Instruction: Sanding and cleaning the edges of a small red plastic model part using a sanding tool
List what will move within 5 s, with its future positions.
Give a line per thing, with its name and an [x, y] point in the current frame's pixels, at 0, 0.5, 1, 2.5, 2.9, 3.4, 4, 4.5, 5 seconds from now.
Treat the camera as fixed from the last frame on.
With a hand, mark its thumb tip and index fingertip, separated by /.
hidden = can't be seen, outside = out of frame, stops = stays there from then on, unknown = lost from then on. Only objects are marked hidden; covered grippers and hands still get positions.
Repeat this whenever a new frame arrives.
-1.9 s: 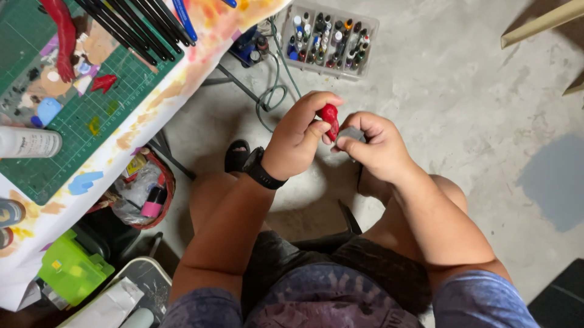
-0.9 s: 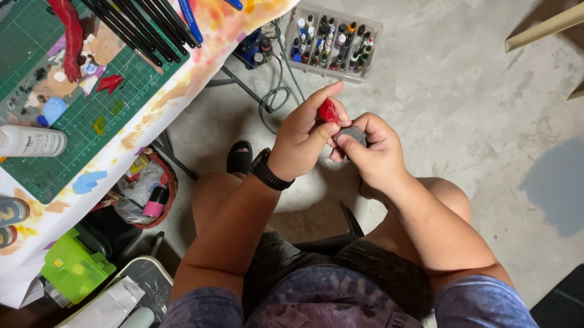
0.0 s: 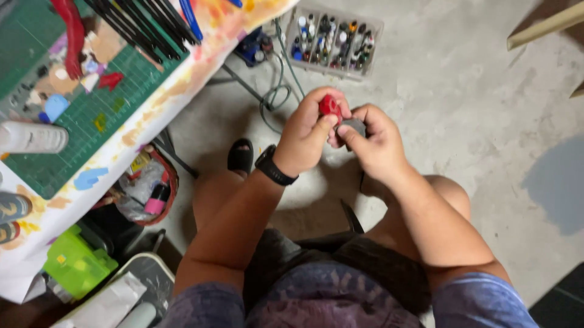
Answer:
small grey sanding sponge: [353, 128] [354, 131] [354, 127] [349, 129] [350, 129] [351, 131] [364, 131] [344, 143] [367, 121]
left hand: [332, 115]/[339, 97] [327, 112]/[333, 92] [328, 108]/[334, 84] [332, 109]/[340, 86] [331, 109]/[340, 87] [330, 111]/[338, 89] [330, 108]/[338, 84] [331, 109]/[339, 88] [331, 113]/[342, 90]
right hand: [335, 133]/[343, 130] [338, 131]/[347, 130] [338, 129]/[349, 122] [329, 137]/[340, 132] [331, 137]/[343, 130] [331, 142]/[342, 135] [359, 126]/[372, 121] [329, 145]/[341, 141] [362, 119]/[373, 115]

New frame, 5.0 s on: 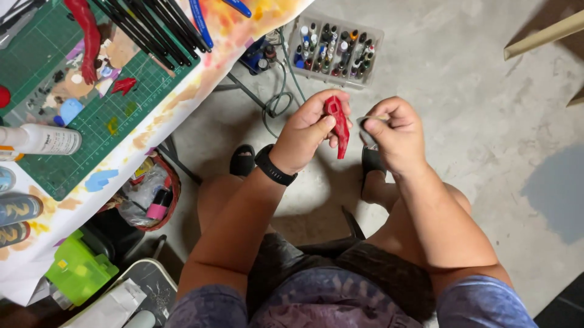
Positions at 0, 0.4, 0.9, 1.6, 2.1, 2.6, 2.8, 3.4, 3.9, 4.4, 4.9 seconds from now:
red plastic model arm without a hand: [339, 125] [341, 129] [329, 116] [329, 112] [355, 106] [355, 112] [352, 112] [354, 109] [359, 113] [349, 120] [351, 120]
small grey sanding sponge: [368, 128] [355, 131] [365, 127] [357, 141] [381, 107] [371, 112] [363, 115] [385, 92] [391, 100] [402, 100] [371, 113]
left hand: [333, 120]/[343, 97] [337, 121]/[348, 102] [320, 109]/[327, 91] [321, 114]/[323, 98] [340, 122]/[355, 102] [348, 127]/[357, 105] [345, 128]/[358, 109] [348, 127]/[360, 108] [349, 123]/[361, 109] [341, 120]/[360, 114] [348, 133]/[358, 113]
right hand: [363, 125]/[374, 122] [342, 131]/[353, 125] [365, 122]/[372, 121] [354, 136]/[362, 133] [379, 102]/[388, 101] [368, 108]/[378, 105] [362, 111]/[373, 106] [370, 100]/[389, 80] [391, 88]/[396, 82] [408, 90]/[420, 74] [362, 110]/[364, 106]

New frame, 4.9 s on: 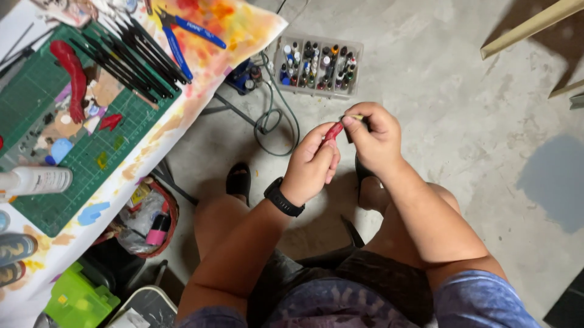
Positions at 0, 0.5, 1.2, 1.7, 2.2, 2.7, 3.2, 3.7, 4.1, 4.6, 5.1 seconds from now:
red plastic model arm without a hand: [333, 132] [331, 127] [329, 138] [329, 137] [331, 133] [326, 142] [329, 137] [325, 135] [328, 135] [332, 131] [334, 139]
small grey sanding sponge: [351, 124] [367, 106] [347, 126] [347, 124] [348, 123] [345, 130] [352, 119] [344, 126] [347, 126] [351, 122] [375, 118]
right hand: [342, 122]/[344, 119] [363, 101]/[366, 100] [338, 119]/[339, 117] [342, 117]/[343, 114] [344, 115]/[347, 113] [337, 119]/[338, 120] [343, 118]/[346, 115] [334, 121]/[336, 119] [335, 120]/[336, 119] [340, 120]/[343, 116] [375, 113]/[377, 102]

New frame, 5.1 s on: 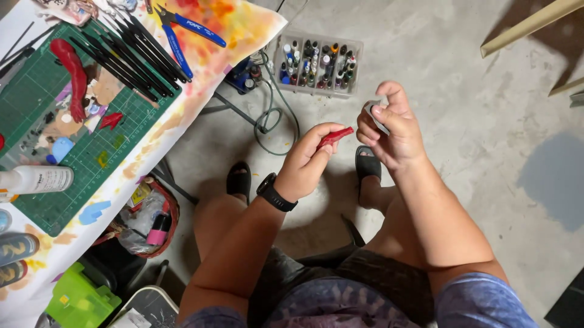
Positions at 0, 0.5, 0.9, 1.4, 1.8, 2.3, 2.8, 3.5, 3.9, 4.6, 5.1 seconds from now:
red plastic model arm without a hand: [334, 137] [327, 137] [324, 135] [328, 131] [327, 128] [333, 126] [334, 136] [320, 142] [324, 144] [328, 141] [327, 138]
small grey sanding sponge: [375, 115] [374, 109] [360, 107] [337, 123] [335, 123] [342, 126] [340, 129] [353, 117] [351, 119] [363, 112] [348, 132]
left hand: [329, 145]/[343, 125] [325, 139]/[338, 131] [325, 139]/[329, 124] [326, 136]/[325, 130] [327, 137]/[324, 132] [335, 138]/[330, 127] [334, 141]/[331, 134] [328, 145]/[322, 135] stops
right hand: [375, 111]/[377, 99] [371, 138]/[364, 98] [368, 108]/[353, 97] [339, 126]/[332, 108] [340, 132]/[331, 112] [345, 128]/[334, 120] [343, 131]/[332, 123] [358, 114]/[351, 109] [357, 116]/[347, 114] [367, 112]/[360, 104] [343, 129]/[343, 125]

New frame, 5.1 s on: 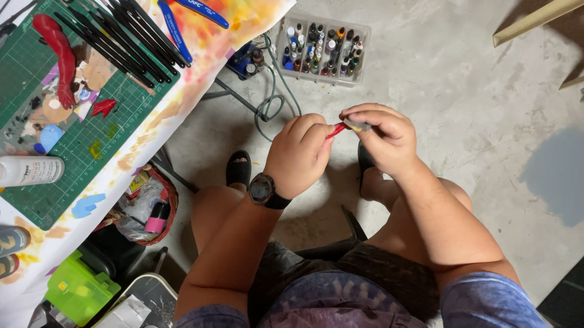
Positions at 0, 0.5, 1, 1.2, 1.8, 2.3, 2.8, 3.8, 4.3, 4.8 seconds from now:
red plastic model arm without a hand: [335, 131] [322, 126] [315, 123] [324, 127] [327, 124] [331, 129] [330, 132] [335, 140] stops
small grey sanding sponge: [357, 125] [366, 147] [349, 167] [345, 165] [350, 163] [350, 154] [354, 160] [340, 146] [346, 142] hidden
left hand: [331, 134]/[331, 131] [324, 131]/[311, 113] [308, 116]/[318, 107] [318, 120]/[324, 114] [327, 132]/[326, 115] [332, 138]/[329, 118] [327, 137]/[328, 121] [333, 142]/[334, 131] stops
right hand: [352, 122]/[352, 117] [355, 141]/[357, 137] [340, 170]/[341, 158] [337, 163]/[340, 154] [343, 164]/[344, 157] [344, 149]/[348, 148] [349, 159]/[348, 151] [344, 145]/[343, 136] [347, 142]/[343, 138] [345, 146]/[340, 142]

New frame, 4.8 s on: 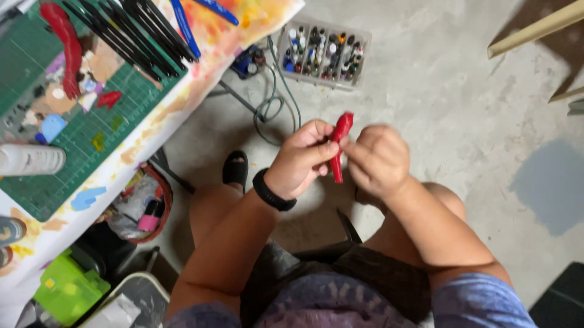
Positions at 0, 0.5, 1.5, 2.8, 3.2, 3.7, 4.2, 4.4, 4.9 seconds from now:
small grey sanding sponge: hidden hidden [349, 149] [346, 152] [355, 142] [361, 144] [350, 145] [349, 143] [357, 139]
right hand: [348, 149]/[343, 145] [349, 151]/[343, 143] [353, 146]/[349, 137] [353, 146]/[347, 140] [361, 136]/[352, 131] [366, 140]/[359, 132] [352, 143]/[346, 134] [353, 141]/[345, 133] [365, 134]/[355, 128]

